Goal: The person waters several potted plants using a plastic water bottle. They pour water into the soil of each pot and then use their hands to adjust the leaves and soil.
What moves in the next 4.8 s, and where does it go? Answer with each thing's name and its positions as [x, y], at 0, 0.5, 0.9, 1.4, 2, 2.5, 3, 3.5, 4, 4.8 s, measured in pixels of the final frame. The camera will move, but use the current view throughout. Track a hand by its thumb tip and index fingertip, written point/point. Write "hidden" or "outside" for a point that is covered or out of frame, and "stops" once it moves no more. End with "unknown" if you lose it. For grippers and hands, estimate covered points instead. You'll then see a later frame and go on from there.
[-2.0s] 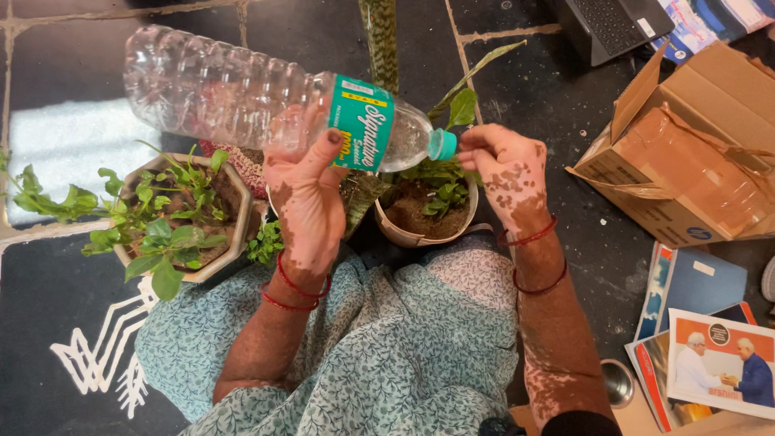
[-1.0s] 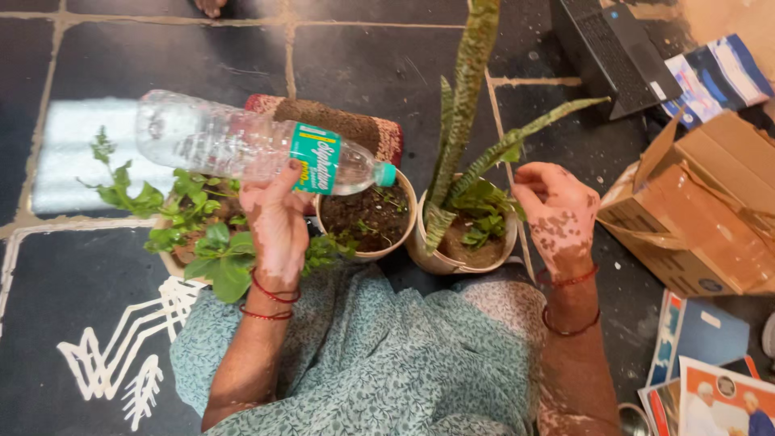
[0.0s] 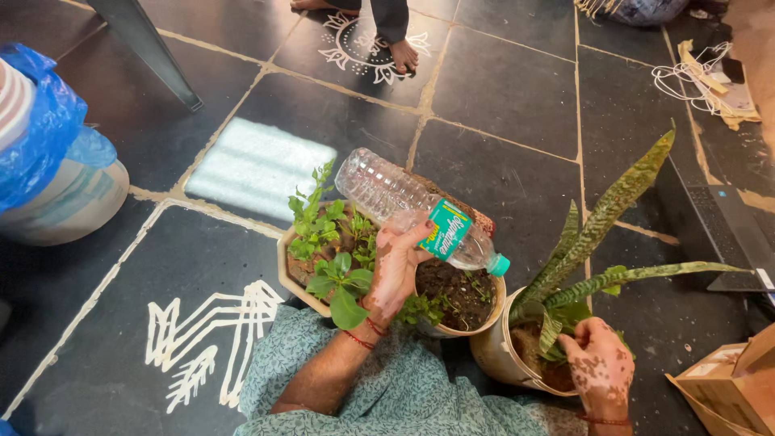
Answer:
clear plastic water bottle with teal label and cap: [419, 213] [416, 210] [425, 213] [439, 211] [465, 255] [652, 240] outside outside [770, 353] outside
left hand: [425, 226]/[424, 208] [423, 226]/[422, 211] [418, 213]/[435, 204] [425, 194]/[445, 193] [459, 225]/[470, 229] [463, 244]/[471, 247] [479, 386]/[476, 360] [379, 381]/[376, 361] [306, 333]/[295, 310] [372, 374]/[374, 361]
right hand: [563, 341]/[580, 339] [576, 413]/[613, 397] [579, 419]/[587, 427] [482, 366]/[485, 359] [499, 235]/[477, 225] [712, 266]/[696, 219] outside outside outside outside

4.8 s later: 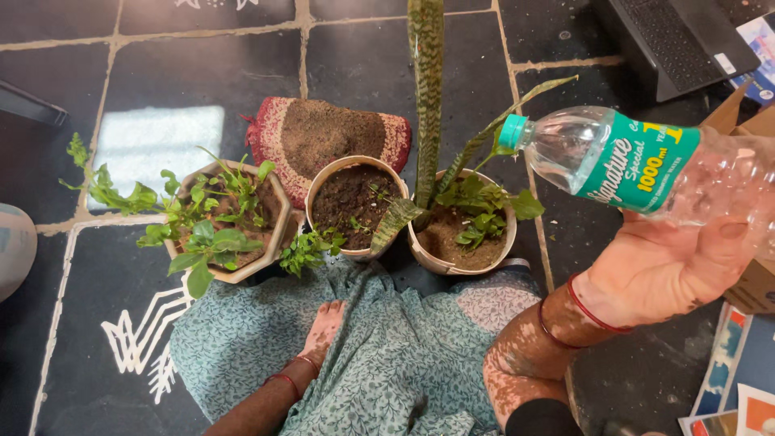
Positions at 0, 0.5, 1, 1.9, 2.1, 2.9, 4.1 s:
clear plastic water bottle with teal label and cap: [678, 171] [752, 109] [751, 105] [733, 111] [710, 103] [627, 103] [613, 116]
left hand: [346, 316]/[346, 304] [347, 321]/[349, 309] [349, 319]/[351, 306] [350, 310]/[350, 292] [342, 243]/[337, 225] [454, 98]/[442, 87] [443, 123]/[396, 57]
right hand: [726, 230]/[748, 178] outside outside [769, 186]/outside [771, 194]/outside [619, 136]/[716, 105] [611, 158]/[737, 125]

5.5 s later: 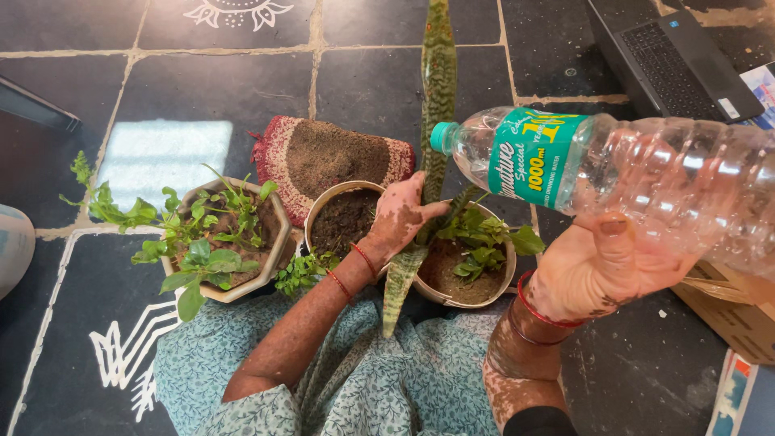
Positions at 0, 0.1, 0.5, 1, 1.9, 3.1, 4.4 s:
clear plastic water bottle with teal label and cap: [605, 170] [600, 170] [552, 186] [475, 194] [451, 183] [519, 184] [108, 139]
left hand: [446, 205]/[425, 189] [441, 221]/[429, 204] [371, 233]/[370, 228] [330, 215]/[319, 204] [323, 203]/[321, 206] [326, 207]/[324, 209] [164, 227]/[170, 219]
right hand: [607, 208]/[725, 184] [607, 211]/[724, 187] [577, 219]/[681, 180] [456, 239]/[557, 173] [435, 227]/[529, 164] [543, 235]/[597, 181] [99, 174]/[149, 108]

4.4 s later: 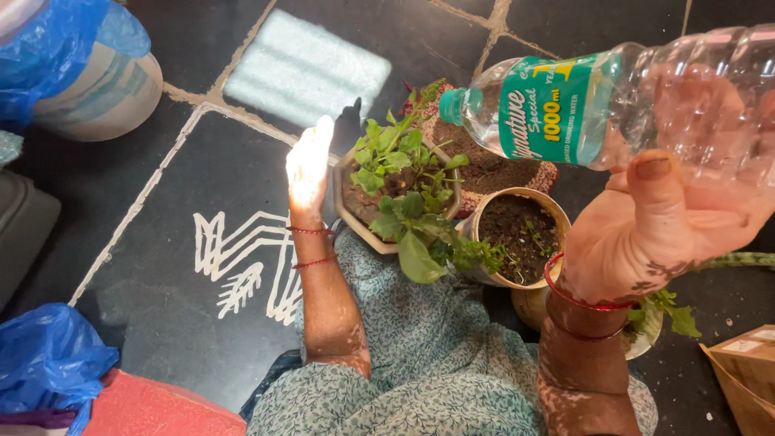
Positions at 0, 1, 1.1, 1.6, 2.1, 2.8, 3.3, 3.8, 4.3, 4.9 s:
clear plastic water bottle with teal label and cap: [624, 107] [545, 117] [533, 114] [584, 37] [555, 47] [497, 57] [502, 61] [536, 64] [563, 84] [580, 141]
left hand: [327, 136]/[332, 129] [359, 164]/[347, 167] [360, 163]/[346, 166] [363, 161]/[346, 151] [366, 167]/[347, 165] [368, 164]/[347, 162] [369, 163]/[347, 161] [372, 167]/[350, 163] [371, 169]/[349, 164] [387, 182]/[374, 158]
right hand: [641, 153]/[727, 113] [600, 169]/[653, 108] [594, 163]/[645, 103] [670, 102]/[676, 85] [638, 95]/[650, 41] [559, 101]/[605, 35] [576, 102]/[612, 54] [580, 103]/[637, 46] [615, 119]/[658, 72] [616, 150]/[679, 125]

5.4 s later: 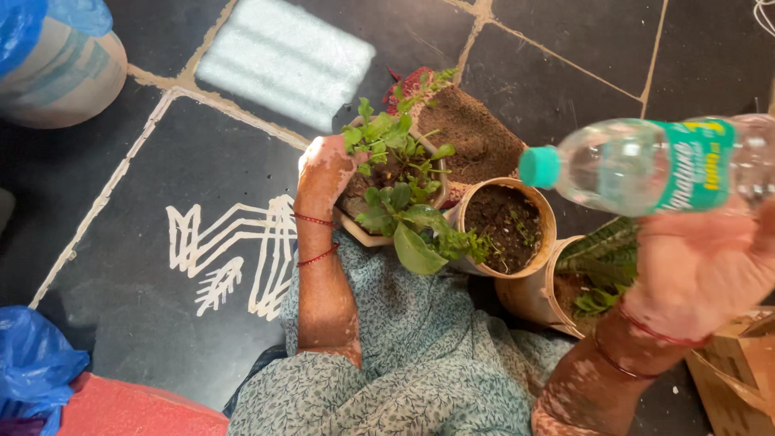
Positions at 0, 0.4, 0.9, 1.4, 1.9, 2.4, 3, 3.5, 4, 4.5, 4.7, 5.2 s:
clear plastic water bottle with teal label and cap: [714, 166] [712, 304] [710, 394] [678, 392] [690, 404] stops
small leafy green plant sprig: [463, 245] [463, 245] [463, 245] [463, 245] [463, 245] [560, 180] [515, 196] [526, 206] [561, 206] [500, 220] [498, 237] [497, 246]
left hand: [370, 152]/[352, 147] [372, 148]/[359, 143] [352, 142]/[344, 136] [356, 133]/[351, 125] [382, 135]/[378, 121] [515, 229]/[521, 209] [516, 234]/[520, 205] [522, 232]/[530, 212] [502, 208]/[506, 185] [486, 211]/[498, 188] [483, 216]/[489, 196] [491, 218]/[501, 196]

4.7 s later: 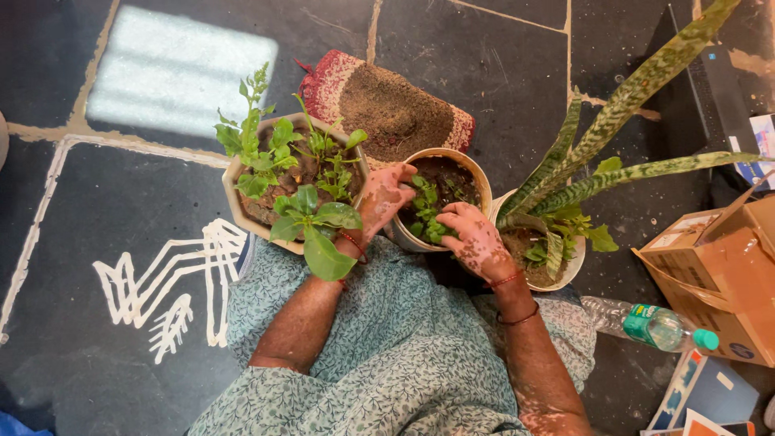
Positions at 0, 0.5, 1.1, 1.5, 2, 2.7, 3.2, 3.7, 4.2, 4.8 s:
small leafy green plant sprig: [427, 212] [428, 221] [431, 230] [436, 237] [442, 193] [437, 172] [438, 178] [443, 179] stops
left hand: [411, 193]/[412, 172] [415, 194]/[420, 170] [414, 207]/[418, 201] [417, 241]/[423, 222] [420, 191]/[420, 184] [413, 174]/[409, 151] [411, 173]/[406, 142] [417, 179]/[415, 163] stops
right hand: [444, 238]/[441, 217] [460, 230]/[459, 217] [462, 234]/[451, 221] [450, 224]/[437, 211] [459, 194]/[455, 179] [454, 183]/[453, 169] [454, 191]/[455, 176] [454, 189]/[458, 175] [503, 176]/[494, 173] [483, 174]/[492, 169]

